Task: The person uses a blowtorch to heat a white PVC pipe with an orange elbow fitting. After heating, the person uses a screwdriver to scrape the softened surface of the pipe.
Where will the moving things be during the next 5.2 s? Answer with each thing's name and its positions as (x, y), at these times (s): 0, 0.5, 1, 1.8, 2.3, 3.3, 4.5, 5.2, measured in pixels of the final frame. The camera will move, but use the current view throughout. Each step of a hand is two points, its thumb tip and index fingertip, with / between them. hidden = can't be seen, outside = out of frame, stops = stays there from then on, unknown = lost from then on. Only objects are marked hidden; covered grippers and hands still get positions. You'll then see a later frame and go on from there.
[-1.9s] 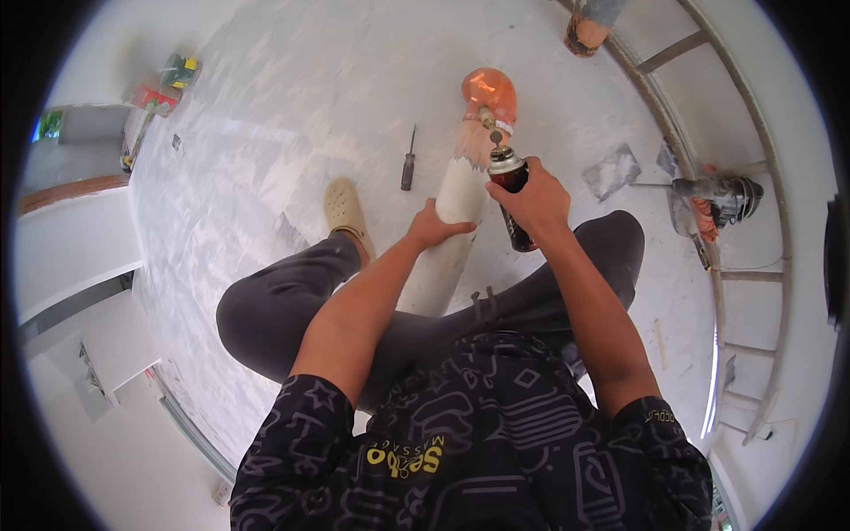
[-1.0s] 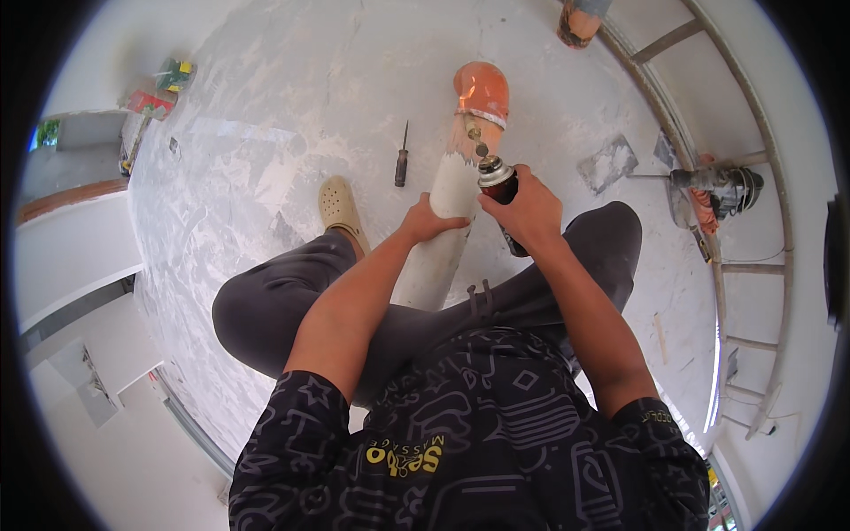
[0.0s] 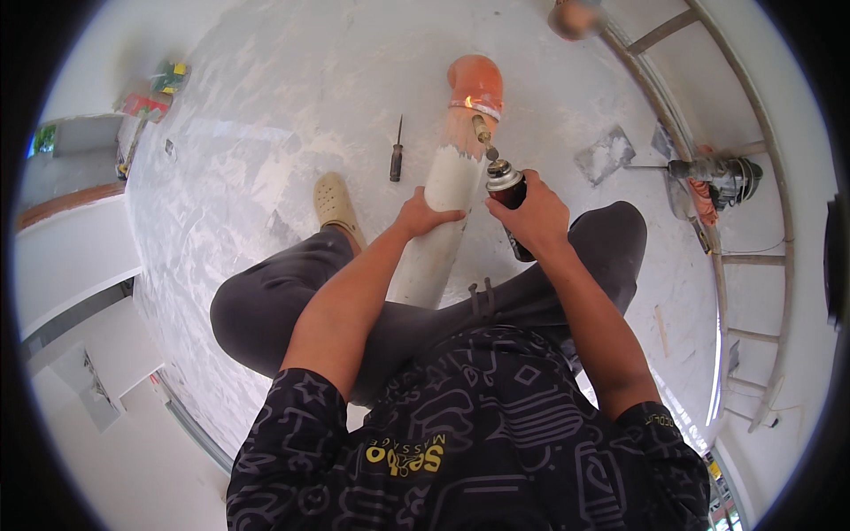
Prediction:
white PVC pipe with orange elbow: (448, 191) (454, 193) (456, 194) (460, 197) (450, 196) (427, 190) stops
blowtorch with black gas canister: (509, 191) (502, 189) (496, 186) (500, 186) (498, 184) (460, 185) (478, 179) (471, 163)
right hand: (490, 203)/(522, 183) (485, 201)/(515, 180) (479, 199)/(511, 178) (483, 199)/(515, 176) (480, 196)/(513, 177) (438, 193)/(477, 177) (459, 190)/(494, 173) (456, 174)/(488, 152)

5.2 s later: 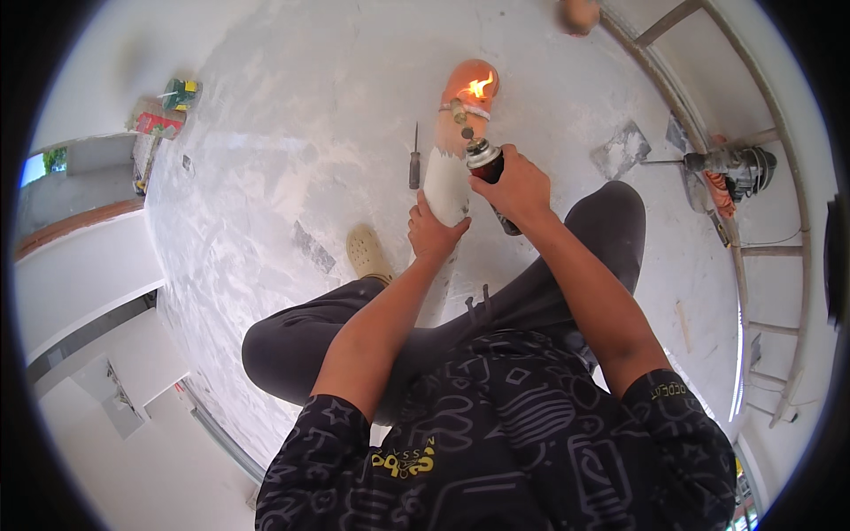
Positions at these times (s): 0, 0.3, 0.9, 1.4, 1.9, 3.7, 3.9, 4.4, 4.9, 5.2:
blowtorch with black gas canister: (487, 169) (480, 162) (482, 160) (465, 158) (490, 164) (484, 172) (489, 172) (503, 179) (503, 190) (499, 189)
left hand: (468, 223)/(416, 190) (468, 222)/(417, 190) (469, 221)/(419, 189) (472, 220)/(422, 189) (460, 221)/(415, 187) (472, 227)/(432, 200) (470, 227)/(433, 203) (471, 226)/(434, 200) stops
right hand: (473, 180)/(504, 156) (464, 175)/(496, 154) (465, 174)/(499, 156) (450, 172)/(484, 150) (471, 176)/(503, 158) (467, 183)/(499, 166) (471, 183)/(504, 167) (482, 183)/(517, 174) (485, 188)/(519, 180) (479, 187)/(515, 181)

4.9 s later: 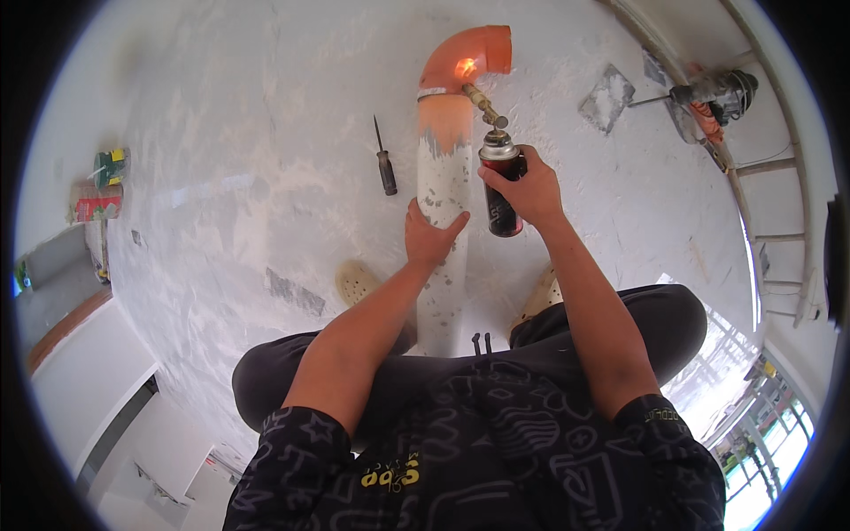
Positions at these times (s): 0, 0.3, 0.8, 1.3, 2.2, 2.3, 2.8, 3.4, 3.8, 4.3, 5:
blowtorch with black gas canister: (501, 170) (496, 170) (501, 174) (500, 174) (495, 162) (500, 163) (490, 166) (467, 163) (454, 160) (470, 169) (495, 174)
right hand: (482, 173)/(514, 153) (475, 174)/(511, 156) (479, 178)/(515, 161) (479, 177)/(513, 161) (473, 166)/(510, 151) (478, 166)/(517, 151) (467, 170)/(502, 150) (442, 174)/(478, 148) (436, 174)/(469, 146) (449, 184)/(486, 156) (472, 184)/(509, 158)

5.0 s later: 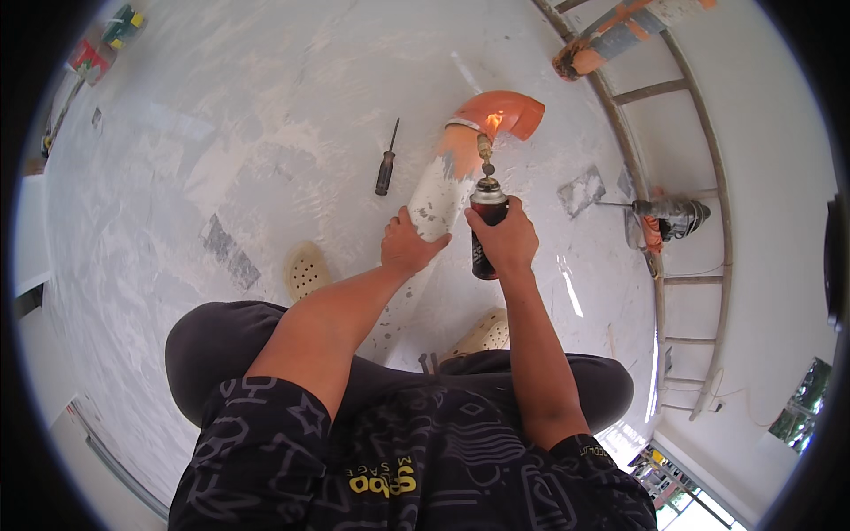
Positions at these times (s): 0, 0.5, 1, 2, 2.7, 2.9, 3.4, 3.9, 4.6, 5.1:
white PVC pipe with orange elbow: (432, 212) (430, 213) (429, 213) (431, 214) (427, 216) (427, 219) (413, 192) (428, 211) (435, 213) (438, 214)
blowtorch with black gas canister: (489, 212) (480, 209) (463, 204) (485, 213) (498, 224) (493, 221) (473, 198) (487, 217) (495, 223) (495, 225)
left hand: (448, 241)/(404, 210) (448, 241)/(403, 210) (450, 241)/(403, 209) (447, 240)/(402, 207) (436, 242)/(401, 209) (435, 241)/(403, 208) (423, 230)/(396, 190) (442, 246)/(404, 201) (449, 241)/(414, 202) (455, 240)/(418, 203)
right hand: (468, 213)/(502, 204) (460, 212)/(495, 201) (445, 212)/(479, 198) (466, 214)/(501, 205) (480, 226)/(513, 217) (474, 223)/(506, 216) (453, 217)/(485, 210) (469, 226)/(499, 223) (477, 223)/(505, 223) (477, 226)/(507, 227)

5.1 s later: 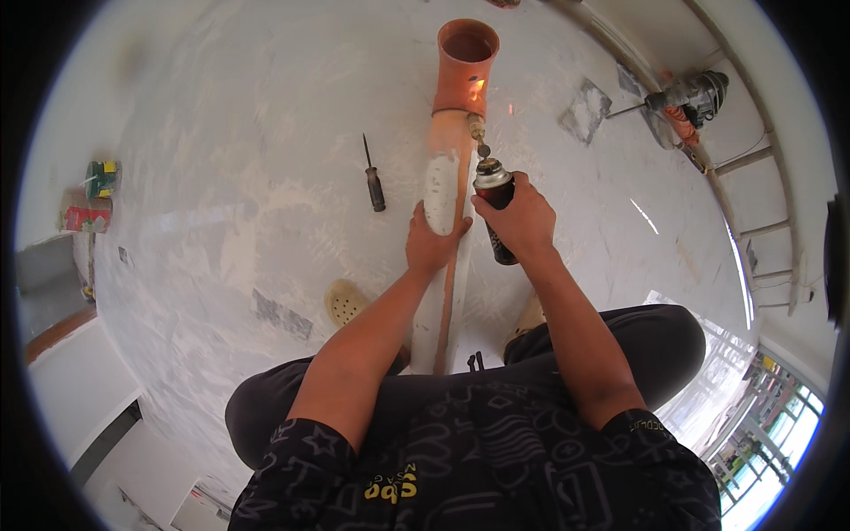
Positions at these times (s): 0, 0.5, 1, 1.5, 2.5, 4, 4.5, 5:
blowtorch with black gas canister: (495, 192) (481, 178) (466, 164) (468, 162) (498, 170) (491, 176) (505, 180) (501, 181)
right hand: (475, 203)/(510, 188) (460, 189)/(497, 173) (448, 178)/(483, 162) (450, 176)/(485, 159) (478, 179)/(515, 167) (469, 186)/(507, 175) (486, 191)/(519, 179) (481, 194)/(516, 179)

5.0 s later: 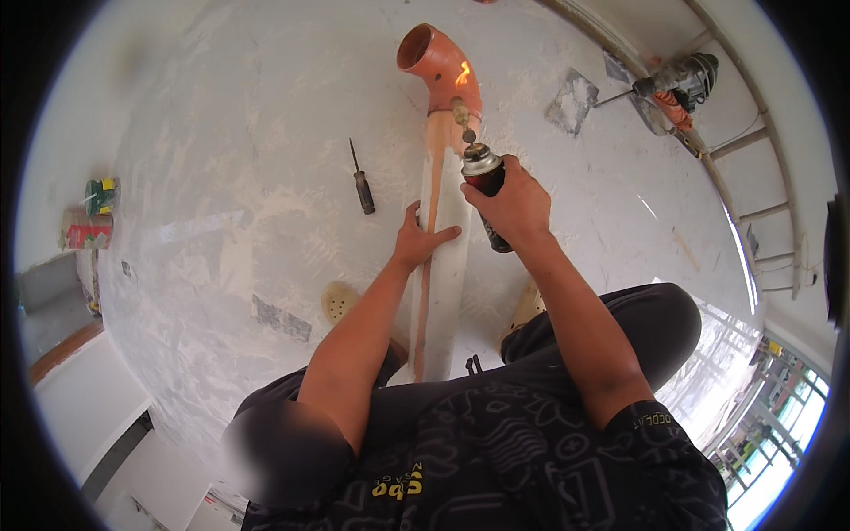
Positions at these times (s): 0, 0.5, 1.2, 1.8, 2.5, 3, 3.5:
blowtorch with black gas canister: (485, 178) (487, 175) (482, 174) (476, 175) (501, 183) stops
left hand: (456, 232)/(417, 206) (477, 233)/(418, 198) (475, 225)/(419, 196) stops
right hand: (465, 191)/(500, 175) (469, 187)/(503, 173) (462, 186)/(497, 171) (456, 185)/(492, 172) (480, 187)/(518, 180) stops

